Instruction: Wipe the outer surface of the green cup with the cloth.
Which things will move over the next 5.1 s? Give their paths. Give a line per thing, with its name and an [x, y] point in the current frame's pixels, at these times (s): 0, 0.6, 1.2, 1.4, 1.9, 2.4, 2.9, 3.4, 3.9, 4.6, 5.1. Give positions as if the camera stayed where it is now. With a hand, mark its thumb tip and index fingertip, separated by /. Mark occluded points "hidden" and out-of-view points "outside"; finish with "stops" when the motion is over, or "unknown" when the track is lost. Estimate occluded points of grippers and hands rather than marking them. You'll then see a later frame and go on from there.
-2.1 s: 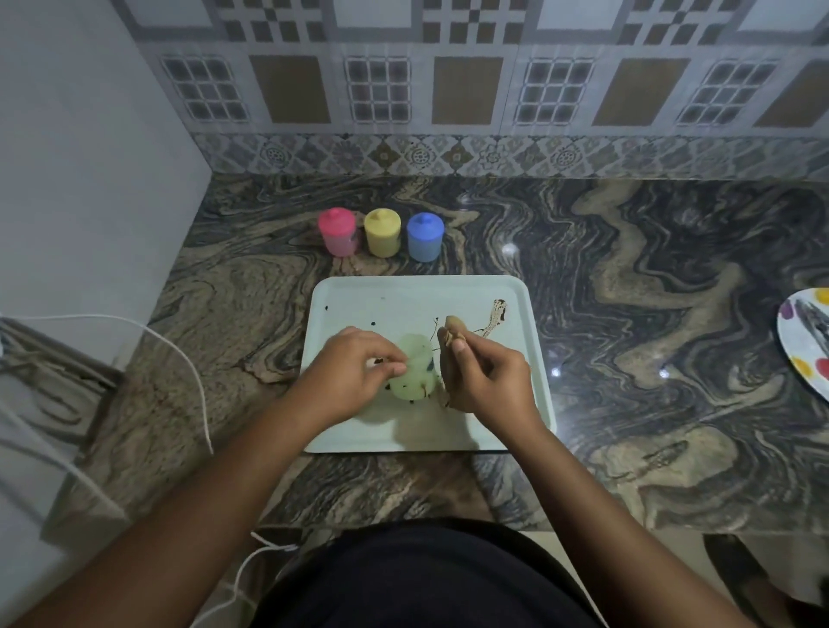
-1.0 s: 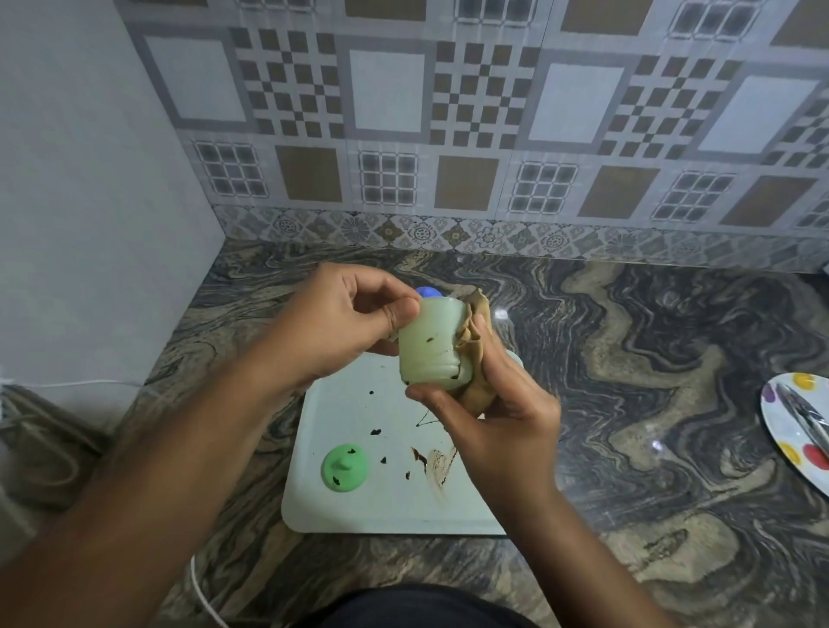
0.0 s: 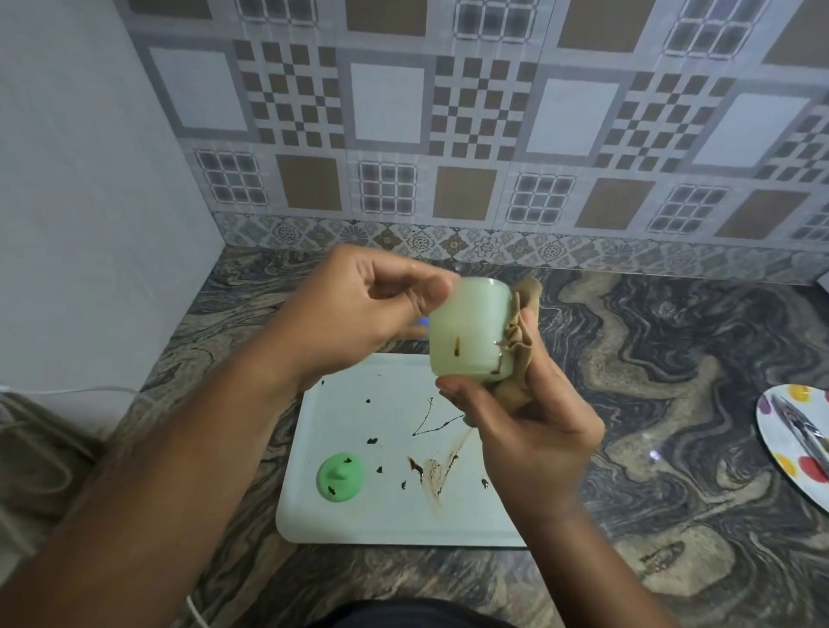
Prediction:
pale green cup: [469, 329] [462, 330] [454, 326] [454, 325] [448, 324] [452, 321] [449, 323] [459, 321] [458, 315] [448, 309] [453, 302]
tan cloth: [518, 344] [518, 334] [498, 330] [506, 321] [484, 344] [484, 330] [477, 339] [503, 349] [510, 350] [489, 324] [518, 331]
left hand: [453, 289]/[461, 284] [426, 297]/[438, 306] [425, 293]/[432, 297] [422, 296]/[430, 298] [413, 291]/[422, 293] [422, 288]/[431, 294] [422, 285]/[433, 289] [420, 289]/[434, 288] [418, 282]/[439, 294] [420, 280]/[425, 289] [416, 279]/[423, 288]
right hand: [448, 371]/[517, 305] [502, 358]/[506, 328] [476, 353]/[485, 329] [498, 345]/[503, 315] [459, 360]/[483, 330] [486, 349]/[495, 321] [463, 355]/[479, 326] [446, 362]/[502, 313] [492, 356]/[522, 296] [482, 356]/[488, 312] [492, 326]/[572, 262]

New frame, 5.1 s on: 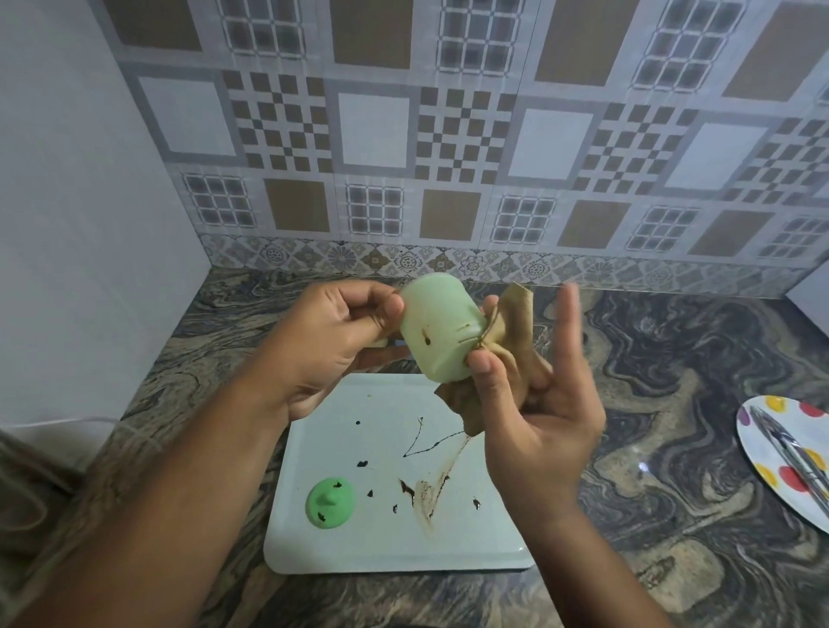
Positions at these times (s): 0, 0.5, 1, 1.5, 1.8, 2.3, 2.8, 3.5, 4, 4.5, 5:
pale green cup: [442, 328] [441, 328] [440, 326] [428, 325] [422, 334] [429, 320] [423, 334] [444, 322] [440, 326] [437, 314] [441, 305]
tan cloth: [505, 356] [474, 391] [471, 388] [480, 370] [456, 394] [481, 346] [448, 353] [489, 347] [479, 350] [481, 335] [474, 359]
left hand: [406, 306]/[412, 314] [406, 303]/[413, 307] [405, 302]/[412, 306] [400, 295]/[409, 294] [397, 304]/[408, 302] [395, 294]/[414, 275] [411, 306]/[413, 297] [415, 294]/[438, 277] [423, 289]/[432, 290] [418, 277]/[422, 291] [411, 269]/[422, 287]
right hand: [480, 352]/[555, 289] [495, 359]/[512, 314] [484, 345]/[504, 317] [447, 351]/[471, 314] [475, 335]/[460, 322] [425, 373]/[488, 283] [415, 366]/[461, 320] [437, 367]/[500, 296] [429, 364]/[486, 302] [472, 347]/[486, 286] [490, 343]/[502, 304]

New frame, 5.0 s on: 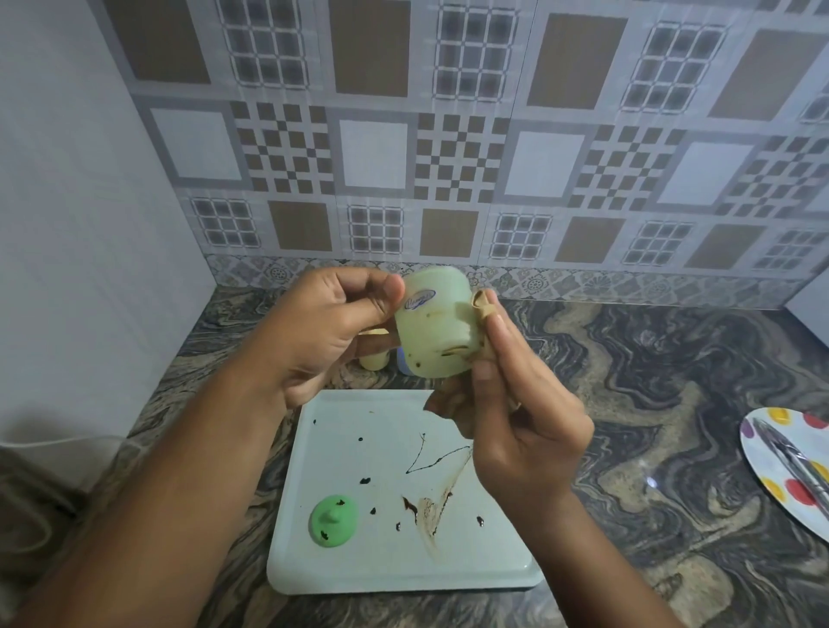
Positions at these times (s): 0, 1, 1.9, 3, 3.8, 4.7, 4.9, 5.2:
pale green cup: [438, 322] [426, 333] [424, 325] [405, 301] [422, 306] stops
tan cloth: [471, 374] [471, 354] [465, 351] [436, 358] [440, 343] [464, 346] [460, 343] [448, 361]
left hand: [409, 289]/[419, 306] [416, 291]/[428, 306] [409, 286]/[416, 293] [374, 274]/[389, 280] [411, 267]/[413, 289] [401, 273]/[409, 287] [396, 273]/[407, 289] [399, 266]/[409, 277]
right hand: [486, 358]/[497, 321] [450, 357]/[486, 306] [448, 355]/[472, 308] [441, 378]/[436, 354] [443, 357]/[463, 329] [442, 347]/[474, 335] [442, 341]/[468, 324] [456, 334]/[471, 327]

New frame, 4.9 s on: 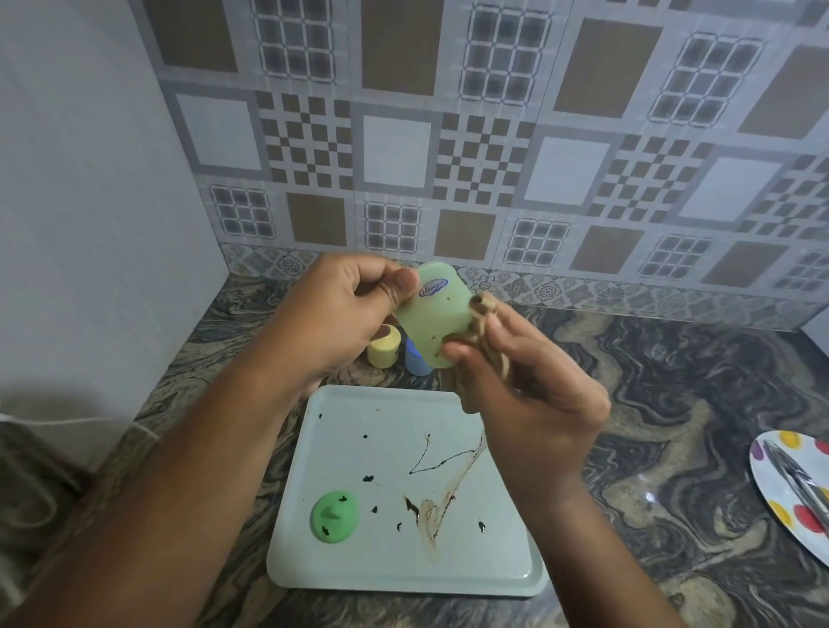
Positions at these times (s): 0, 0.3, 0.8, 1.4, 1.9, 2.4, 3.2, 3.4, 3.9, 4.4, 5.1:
pale green cup: [438, 313] [440, 311] [438, 338] [436, 334] [455, 324] [452, 327] [460, 321] [478, 317] [484, 310] [475, 303] [453, 304]
tan cloth: [482, 348] [469, 366] [468, 390] [473, 352] [493, 355] [465, 349] [489, 341] [524, 343] [532, 342] [519, 329] [481, 338]
left hand: [421, 273]/[429, 290] [425, 267]/[433, 278] [424, 293]/[439, 291] [415, 311]/[424, 300] [431, 302]/[448, 281] [439, 302]/[447, 283] [447, 295]/[455, 280] [456, 279]/[465, 266] [460, 277]/[470, 270] [452, 284]/[460, 262] [442, 268]/[449, 257]
right hand: [463, 345]/[490, 329] [479, 339]/[494, 333] [495, 340]/[494, 317] [465, 360]/[508, 298] [449, 366]/[518, 311] [443, 361]/[487, 318] [438, 357]/[508, 299] [454, 358]/[536, 285] [461, 356]/[551, 282] [454, 343]/[541, 267] [486, 334]/[505, 288]

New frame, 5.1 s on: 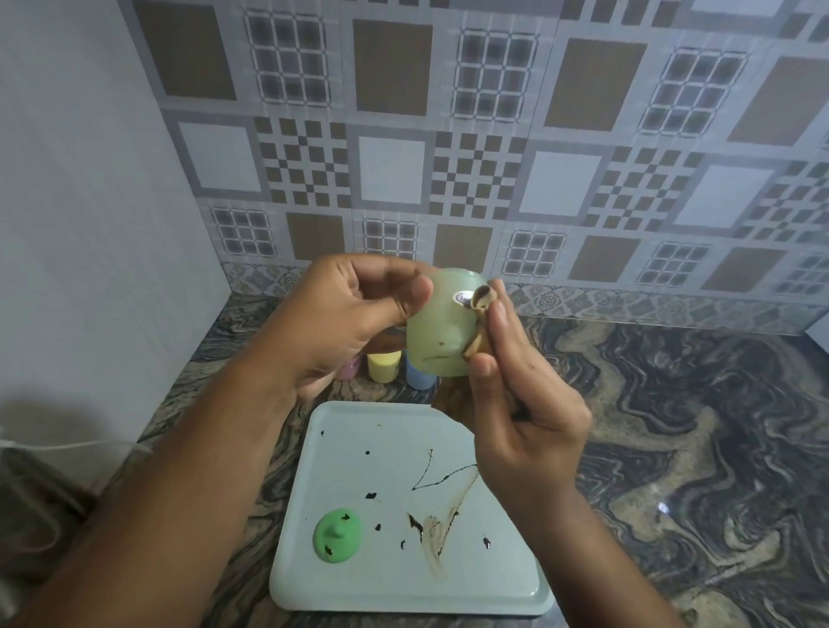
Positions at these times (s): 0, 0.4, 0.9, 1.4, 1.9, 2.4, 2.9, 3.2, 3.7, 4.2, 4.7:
pale green cup: [446, 322] [442, 327] [441, 330] [461, 319] [454, 324] [458, 319] [450, 327] [463, 315] [457, 321] [454, 331] [455, 321]
tan cloth: [474, 355] [463, 341] [466, 346] [492, 377] [495, 360] [498, 358] [487, 375] [501, 367] [501, 367] [494, 368] [486, 364]
left hand: [433, 288]/[441, 276] [432, 304]/[438, 292] [447, 291]/[437, 287] [456, 277]/[447, 277] [449, 292]/[453, 278] [444, 302]/[440, 280] [446, 299]/[455, 279] [432, 290]/[442, 276] [424, 295]/[437, 292] [434, 295]/[453, 283] [433, 293]/[444, 281]
right hand: [479, 351]/[496, 305] [457, 359]/[472, 317] [460, 362]/[471, 326] [503, 351]/[511, 315] [480, 362]/[488, 330] [484, 357]/[499, 329] [466, 370]/[482, 339] [481, 362]/[494, 338] [486, 368]/[493, 331] [483, 371]/[506, 321] [488, 356]/[502, 307]

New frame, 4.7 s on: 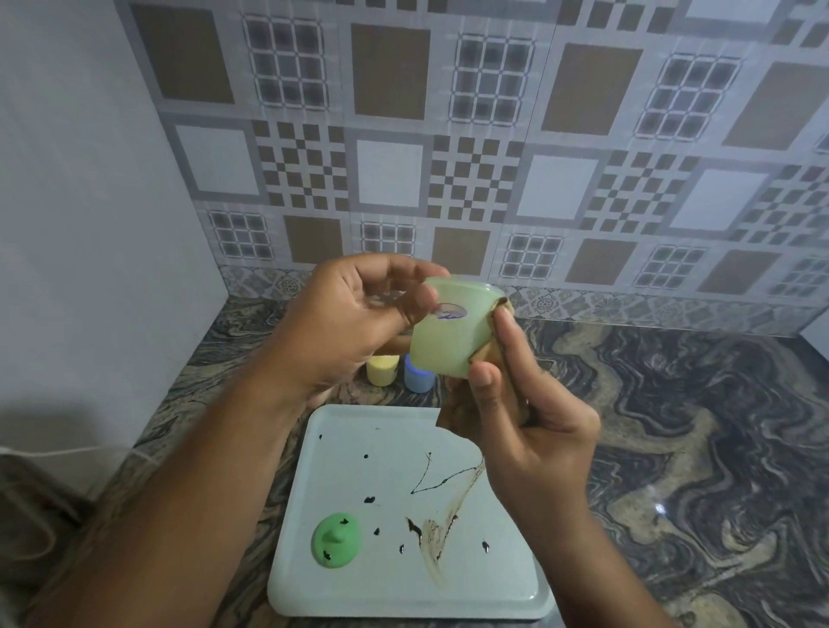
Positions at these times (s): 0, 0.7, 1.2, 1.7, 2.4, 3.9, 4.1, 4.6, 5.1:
pale green cup: [455, 326] [457, 332] [458, 339] [456, 328] [450, 325] [451, 336] [447, 339] [443, 333] [437, 328]
tan cloth: [486, 369] [481, 359] [486, 362] [481, 361] [470, 357] [479, 367] [483, 359] [473, 365] [493, 351]
left hand: [433, 298]/[444, 285] [429, 302]/[444, 288] [456, 301]/[452, 295] [447, 289]/[444, 284] [433, 292]/[445, 275] [428, 311]/[447, 298] [433, 312]/[446, 304] [427, 305]/[433, 299] [413, 309]/[419, 300]
right hand: [488, 361]/[501, 311] [488, 365]/[496, 310] [468, 370]/[490, 315] [452, 379]/[474, 321] [475, 359]/[485, 304] [486, 354]/[488, 310] [463, 359]/[480, 308] [444, 380]/[467, 322] [499, 342]/[527, 290]

